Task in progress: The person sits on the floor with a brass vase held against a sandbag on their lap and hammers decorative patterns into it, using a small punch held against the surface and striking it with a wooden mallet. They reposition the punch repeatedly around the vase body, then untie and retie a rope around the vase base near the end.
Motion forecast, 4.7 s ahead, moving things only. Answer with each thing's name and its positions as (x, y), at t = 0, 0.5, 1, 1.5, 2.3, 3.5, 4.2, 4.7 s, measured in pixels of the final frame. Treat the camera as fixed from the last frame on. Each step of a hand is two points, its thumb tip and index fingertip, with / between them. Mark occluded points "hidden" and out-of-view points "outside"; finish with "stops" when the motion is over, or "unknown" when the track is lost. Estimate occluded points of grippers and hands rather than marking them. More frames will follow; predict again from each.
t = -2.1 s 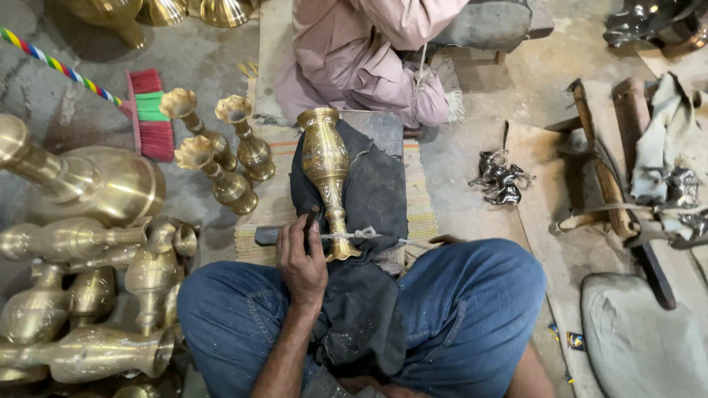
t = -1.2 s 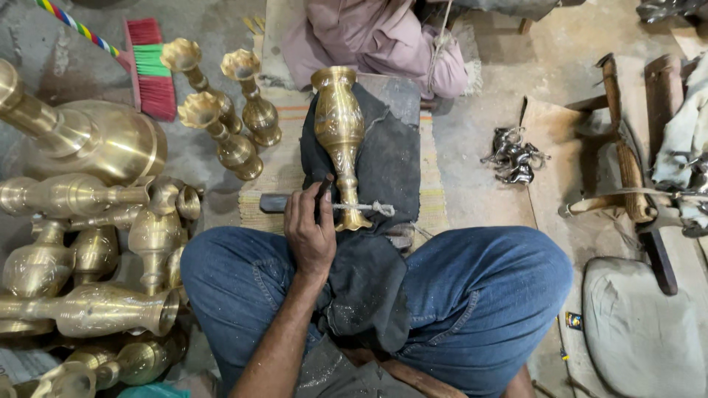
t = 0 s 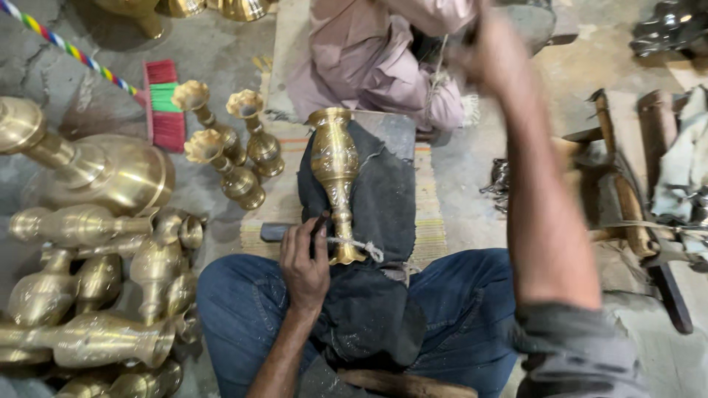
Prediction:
engraved brass vase: (336, 177) (336, 176) (336, 177) (336, 177) (333, 179) (229, 210) stops
knotted white rope: (354, 243) (354, 243) (342, 249) (343, 264) (361, 268) (349, 266) stops
left hand: (320, 230)/(316, 219) (321, 230)/(315, 219) (324, 259)/(326, 241) (311, 271)/(319, 259) (329, 239)/(341, 213) (228, 196)/(209, 200) (224, 192)/(199, 191) (234, 200)/(210, 201)
right hand: (434, 45)/outside (470, 41)/(477, 20) (358, 268)/(364, 248) (374, 270)/(380, 261) (380, 253)/(386, 248) (412, 194)/(419, 184) (449, 6)/(467, 3) (390, 173)/(389, 142)

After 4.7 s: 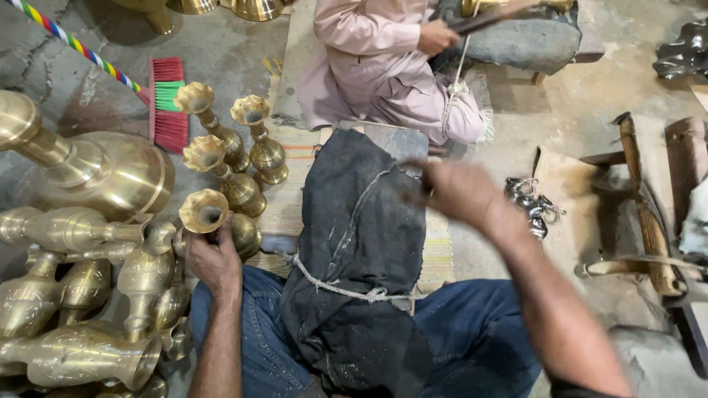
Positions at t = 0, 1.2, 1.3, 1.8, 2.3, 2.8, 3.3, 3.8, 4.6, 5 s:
engraved brass vase: (227, 228) (205, 223) (204, 221) (199, 223) stops
plain brass vase: hidden hidden hidden hidden (520, 14) (506, 62) (392, 173) (367, 188) (336, 199) (374, 205)
knotted white rope: (353, 294) (353, 294) (353, 294) (353, 294) (353, 294) (353, 294) (356, 296) (353, 299) (353, 306) (356, 309)
small metal punch: hidden hidden hidden hidden (229, 250) (237, 257) (260, 279) (284, 301) hidden hidden
left hand: (231, 213)/(205, 213) (204, 197)/(179, 195) (203, 195)/(180, 206) (206, 232)/(175, 231) (242, 240)/(233, 232) (251, 234)/(249, 218) (355, 299)/(349, 278) (307, 281)/(300, 269) (329, 293)/(349, 264) (341, 290)/(366, 269)
right hand: (401, 196)/(401, 162) (459, 125)/(460, 98) (458, 127)/(462, 95) (455, 86)/(478, 28) (511, 15)/outside (500, 14)/outside (389, 231)/(371, 202) (363, 269)/(327, 257) (361, 277)/(357, 262) (375, 295)/(369, 276)

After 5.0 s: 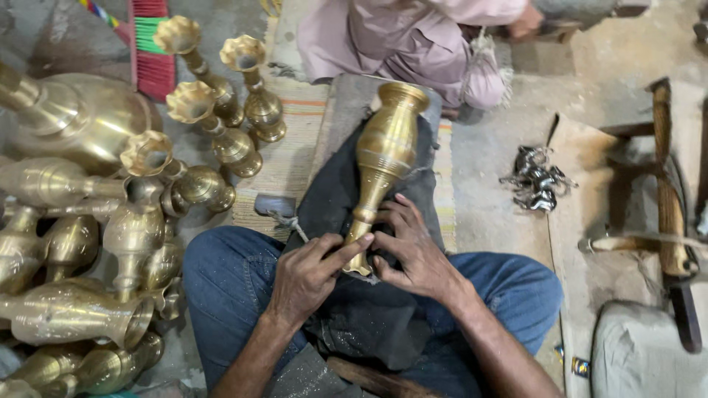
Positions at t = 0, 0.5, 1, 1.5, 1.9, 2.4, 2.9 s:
knotted white rope: (356, 275) (364, 275) (359, 274) (370, 233) (371, 200) (363, 213) (363, 213)
small metal punch: hidden hidden hidden hidden (296, 210) (262, 240) (324, 233)
left hand: (340, 256)/(369, 235) (341, 264)/(354, 230) (345, 280)/(345, 263) (349, 231)/(347, 220) (327, 210)/(321, 191) (277, 241)/(271, 219) (324, 229)/(312, 196)
right hand: (377, 262)/(371, 242) (388, 245)/(390, 211) (390, 270)/(390, 256) (392, 266)/(398, 252) (428, 211)/(427, 198) (363, 292)/(365, 266) (369, 294)/(351, 267)

